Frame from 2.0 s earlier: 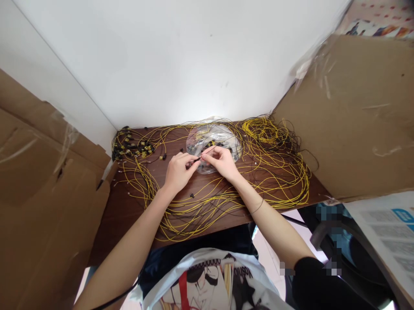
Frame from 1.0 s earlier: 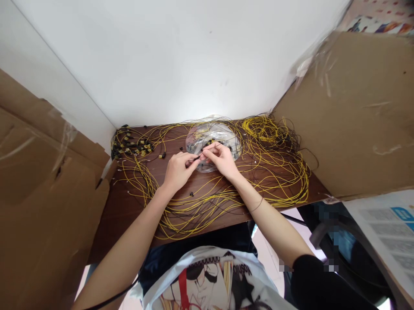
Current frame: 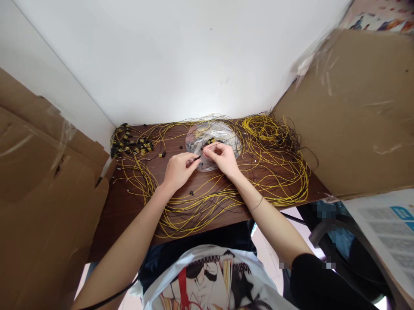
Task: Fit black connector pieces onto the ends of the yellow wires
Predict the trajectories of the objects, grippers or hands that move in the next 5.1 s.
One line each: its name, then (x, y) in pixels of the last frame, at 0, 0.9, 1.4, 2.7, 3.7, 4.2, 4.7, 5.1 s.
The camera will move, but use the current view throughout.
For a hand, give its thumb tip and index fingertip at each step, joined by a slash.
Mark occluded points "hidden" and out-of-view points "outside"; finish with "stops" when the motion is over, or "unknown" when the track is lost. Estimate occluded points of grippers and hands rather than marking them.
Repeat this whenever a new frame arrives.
thin black wire with connector: (201, 154) (201, 156) (196, 152) (196, 154) (196, 154) (197, 151) (190, 148) (192, 149)
left hand: (199, 161)/(200, 160) (199, 161)/(200, 161) (195, 153)/(195, 149) (195, 157)/(198, 153) (196, 158)/(200, 153) (196, 155)/(198, 151) (192, 150)/(190, 146) (194, 154)/(193, 149)
right hand: (203, 150)/(204, 152) (205, 148)/(207, 153) (201, 152)/(205, 158) (197, 157)/(198, 156) (198, 156)/(198, 156) (199, 155)/(200, 152) (215, 155)/(211, 150) (221, 150)/(210, 148)

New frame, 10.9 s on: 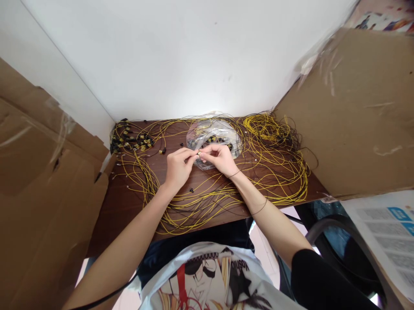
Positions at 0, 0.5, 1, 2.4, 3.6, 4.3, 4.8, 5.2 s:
thin black wire with connector: (197, 153) (197, 153) (196, 152) (197, 153) (196, 151) (196, 152) (193, 151) (188, 149)
small yellow and black connector piece: (198, 153) (197, 153) hidden hidden hidden hidden hidden (188, 149)
left hand: (197, 155)/(201, 155) (198, 155)/(200, 154) (197, 154)/(198, 151) (195, 156)/(203, 151) (196, 155)/(199, 152) (194, 157)/(200, 154) (191, 154)/(194, 150) (188, 151)/(191, 147)
right hand: (199, 155)/(200, 155) (198, 155)/(199, 154) (197, 155)/(198, 148) (197, 156)/(196, 151) (213, 150)/(207, 148) (209, 156)/(202, 159) (203, 156)/(191, 153) (195, 163)/(191, 150)

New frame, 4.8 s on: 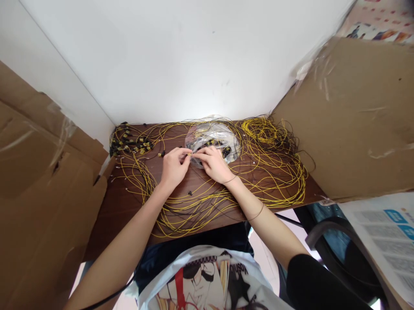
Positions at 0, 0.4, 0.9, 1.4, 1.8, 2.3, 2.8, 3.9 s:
small yellow and black connector piece: hidden (187, 152) (187, 152) (189, 152) (189, 152) (190, 152) (190, 152) (196, 154)
right hand: (202, 159)/(190, 155) (193, 166)/(190, 153) (195, 166)/(189, 155) (196, 164)/(192, 157) (197, 164)/(195, 161) (197, 163)/(196, 161) (200, 160)/(197, 158) (200, 155)/(198, 155)

